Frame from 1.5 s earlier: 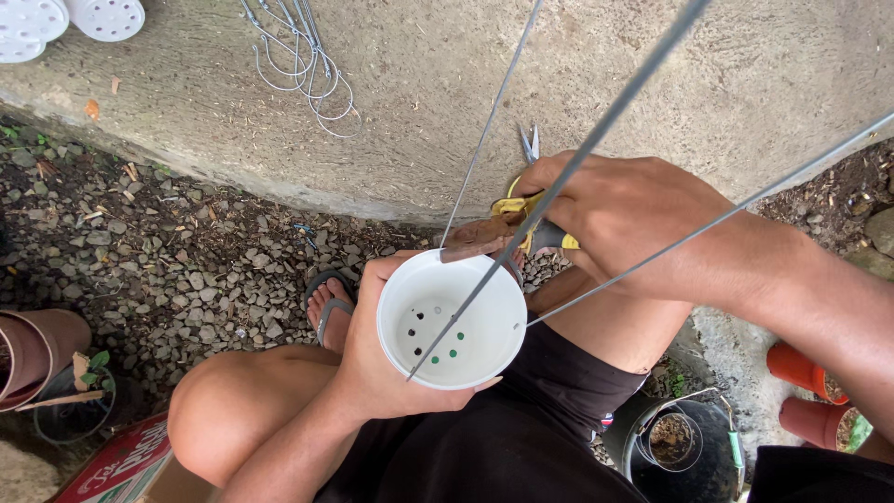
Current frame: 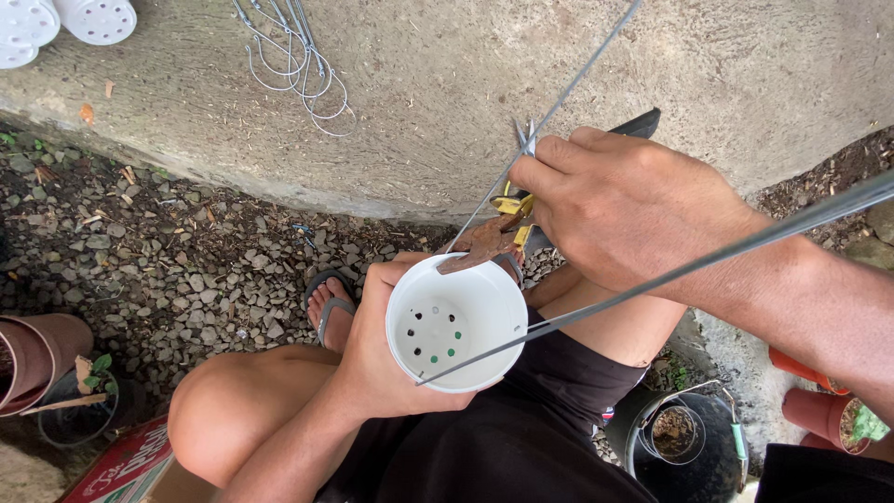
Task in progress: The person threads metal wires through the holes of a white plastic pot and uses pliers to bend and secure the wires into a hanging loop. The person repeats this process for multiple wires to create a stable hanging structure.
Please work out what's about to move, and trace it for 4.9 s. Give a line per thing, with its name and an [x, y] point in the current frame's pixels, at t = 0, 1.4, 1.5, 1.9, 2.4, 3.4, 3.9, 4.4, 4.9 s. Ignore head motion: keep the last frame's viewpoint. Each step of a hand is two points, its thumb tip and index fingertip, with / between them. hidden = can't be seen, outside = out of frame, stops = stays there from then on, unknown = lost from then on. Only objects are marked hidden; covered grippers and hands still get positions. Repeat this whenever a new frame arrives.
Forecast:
white plastic pot with hanging wires: [454, 323] [422, 272] [418, 273] [393, 288] [388, 284] [409, 283] [452, 313] [459, 321] [461, 320]
rusty pliers with yellow and black handles: [517, 224] [552, 251] [550, 255] [513, 297] [505, 326] [548, 278] [521, 204] [515, 211] [517, 220]
left hand: [486, 382]/[435, 274] [423, 344]/[368, 209] [430, 357]/[364, 212] [443, 379]/[341, 218] [448, 363]/[358, 218] [455, 345]/[383, 236] [484, 392]/[425, 258] [480, 403]/[435, 266] [481, 399]/[441, 271]
right hand: [561, 218]/[574, 203] [487, 311]/[479, 241] [463, 314]/[476, 248] [422, 334]/[446, 283] [416, 343]/[446, 298] [503, 286]/[493, 280] [565, 197]/[543, 178] [551, 219]/[541, 192] [561, 223]/[544, 187]

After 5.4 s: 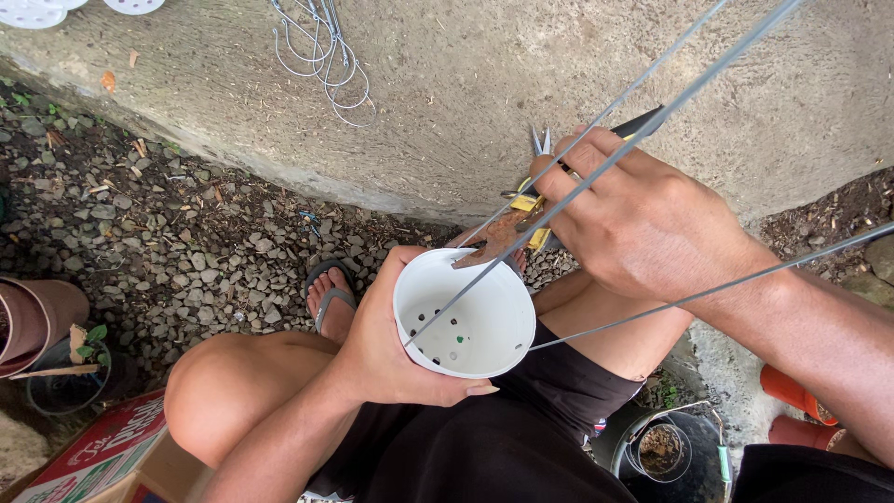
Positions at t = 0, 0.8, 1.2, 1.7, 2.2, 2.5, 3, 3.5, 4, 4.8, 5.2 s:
white plastic pot with hanging wires: [464, 313] [459, 314] [461, 317] [464, 317] [471, 323] [472, 324] [474, 326] [477, 325] [478, 329] [483, 337] [485, 345]
rusty pliers with yellow and black handles: [527, 222] [522, 215] [525, 215] [540, 217] [534, 223] [534, 226] [538, 231] [542, 232] [561, 220] [549, 238] [555, 249]
left hand: [476, 389]/[451, 264] [481, 390]/[443, 270] [482, 389]/[447, 268] [486, 395]/[449, 270] [489, 398]/[448, 280] [488, 397]/[445, 282] [488, 400]/[449, 287] [491, 396]/[454, 284] [487, 407]/[455, 285] [491, 413]/[463, 296] [489, 421]/[465, 304]
right hand: [573, 236]/[562, 199] [558, 220]/[556, 189] [554, 219]/[560, 190] [567, 216]/[572, 193] [586, 224]/[576, 189] [590, 226]/[579, 192] [587, 238]/[578, 201] [593, 238]/[585, 207] [611, 222]/[596, 203] [605, 241]/[613, 229] [602, 260]/[605, 238]

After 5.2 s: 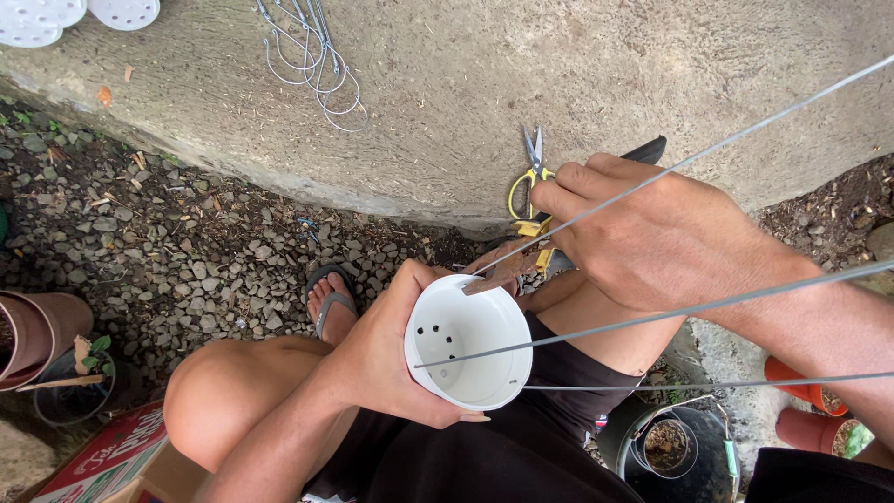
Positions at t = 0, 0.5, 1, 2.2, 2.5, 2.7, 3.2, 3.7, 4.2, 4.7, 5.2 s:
white plastic pot with hanging wires: [469, 341] [468, 348] [467, 333] [466, 336] [465, 328] [466, 328] [467, 329] [469, 332] [467, 342] [462, 322] [411, 339]
rusty pliers with yellow and black handles: [534, 245] [535, 249] [538, 238] [534, 249] [531, 245] [531, 244] [530, 244] [531, 248] [530, 253] [551, 226] [512, 204]
left hand: [474, 415]/[448, 301] [472, 419]/[446, 308] [476, 409]/[451, 292] [476, 409]/[448, 296] [475, 402]/[446, 287] [475, 401]/[445, 288] [479, 402]/[449, 289] [482, 404]/[450, 294] [475, 410]/[452, 298] [462, 401]/[447, 269] [401, 416]/[443, 284]
right hand: [578, 254]/[582, 233] [575, 250]/[576, 234] [589, 246]/[572, 227] [581, 258]/[576, 242] [578, 261]/[571, 236] [578, 255]/[577, 234] [576, 255]/[581, 237] [572, 262]/[569, 239] [568, 267]/[571, 244] [543, 261]/[528, 243] [472, 261]/[464, 262]

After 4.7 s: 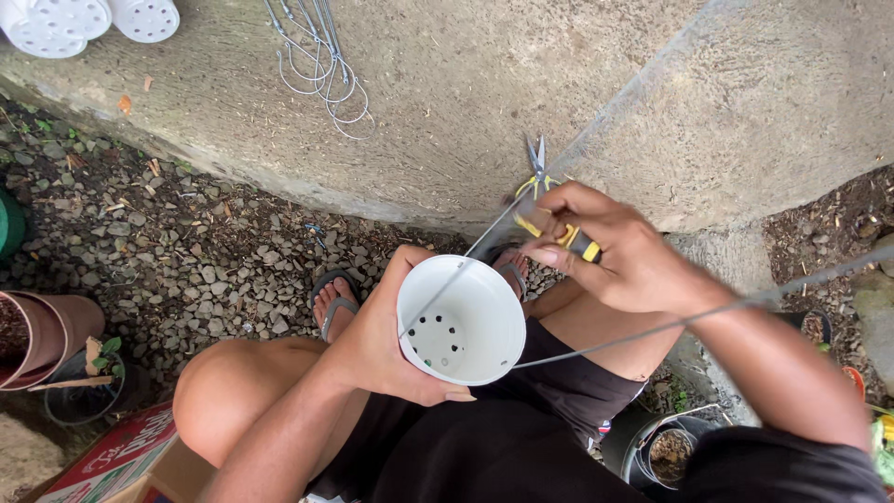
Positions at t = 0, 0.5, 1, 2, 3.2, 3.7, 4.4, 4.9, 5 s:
white plastic pot with hanging wires: [461, 320] [411, 336] [439, 316] [474, 324] [473, 329] stops
rusty pliers with yellow and black handles: [548, 229] [509, 207] [528, 226] [535, 244] stops
left hand: [460, 397]/[447, 270] [401, 409]/[444, 284] [444, 393]/[439, 269] [482, 396]/[460, 281] [482, 398]/[455, 284] [483, 399]/[457, 285] stops
right hand: [540, 262]/[525, 246] [470, 260]/[463, 262] [507, 254]/[505, 245] [564, 248]/[555, 232] [572, 256]/[571, 237] [570, 254]/[571, 242] [587, 250]/[573, 233] [582, 253]/[572, 240] [584, 253]/[577, 241]

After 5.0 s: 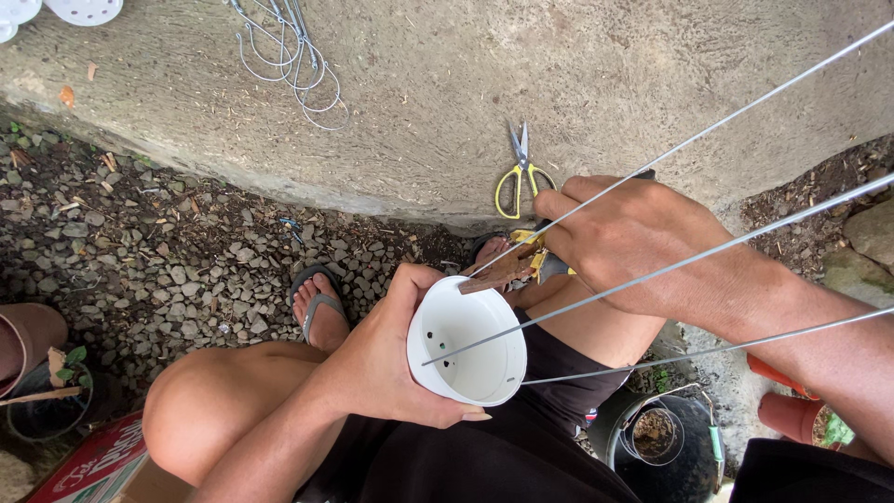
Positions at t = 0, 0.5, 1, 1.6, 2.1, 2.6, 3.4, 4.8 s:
white plastic pot with hanging wires: [467, 340] [468, 346] [469, 346] [440, 310] [407, 334] [422, 285] [392, 244] [422, 280]
rusty pliers with yellow and black handles: [529, 250] [530, 253] [533, 256] [555, 223] [492, 202] [492, 197] [502, 220] [518, 202]
left hand: [475, 416]/[450, 290] [476, 419]/[452, 296] [476, 420]/[453, 297] [438, 383]/[435, 250] [382, 408]/[434, 276] [427, 356]/[418, 230] [451, 299]/[335, 202] [476, 347]/[398, 233]
right hand: [578, 254]/[571, 240] [575, 254]/[582, 247] [571, 255]/[575, 250] [534, 254]/[522, 228] [454, 261]/[447, 260] [478, 223]/[436, 224] [468, 230]/[441, 208] [506, 226]/[506, 197]

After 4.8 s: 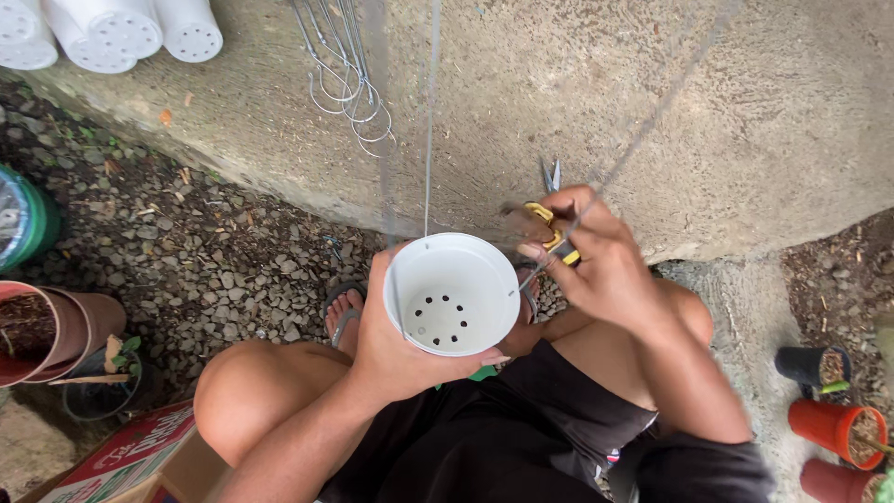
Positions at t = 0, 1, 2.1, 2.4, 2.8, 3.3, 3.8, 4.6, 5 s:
white plastic pot with hanging wires: [451, 293] [473, 339] [476, 326] stops
rusty pliers with yellow and black handles: [545, 232] [531, 245] stops
left hand: [496, 361]/[434, 250] [500, 411]/[452, 286] [501, 396]/[455, 285] [499, 395]/[453, 287] [497, 396]/[453, 290] [496, 397]/[454, 289] [500, 394]/[457, 281] [500, 395]/[452, 288] [500, 394]/[452, 289]
right hand: [533, 253]/[534, 226] [574, 236]/[564, 225] [569, 244]/[583, 237] [567, 252]/[579, 239] [562, 252]/[574, 237] [564, 250]/[577, 238] [571, 250]/[573, 232] [572, 245]/[582, 233] [568, 242]/[592, 230]

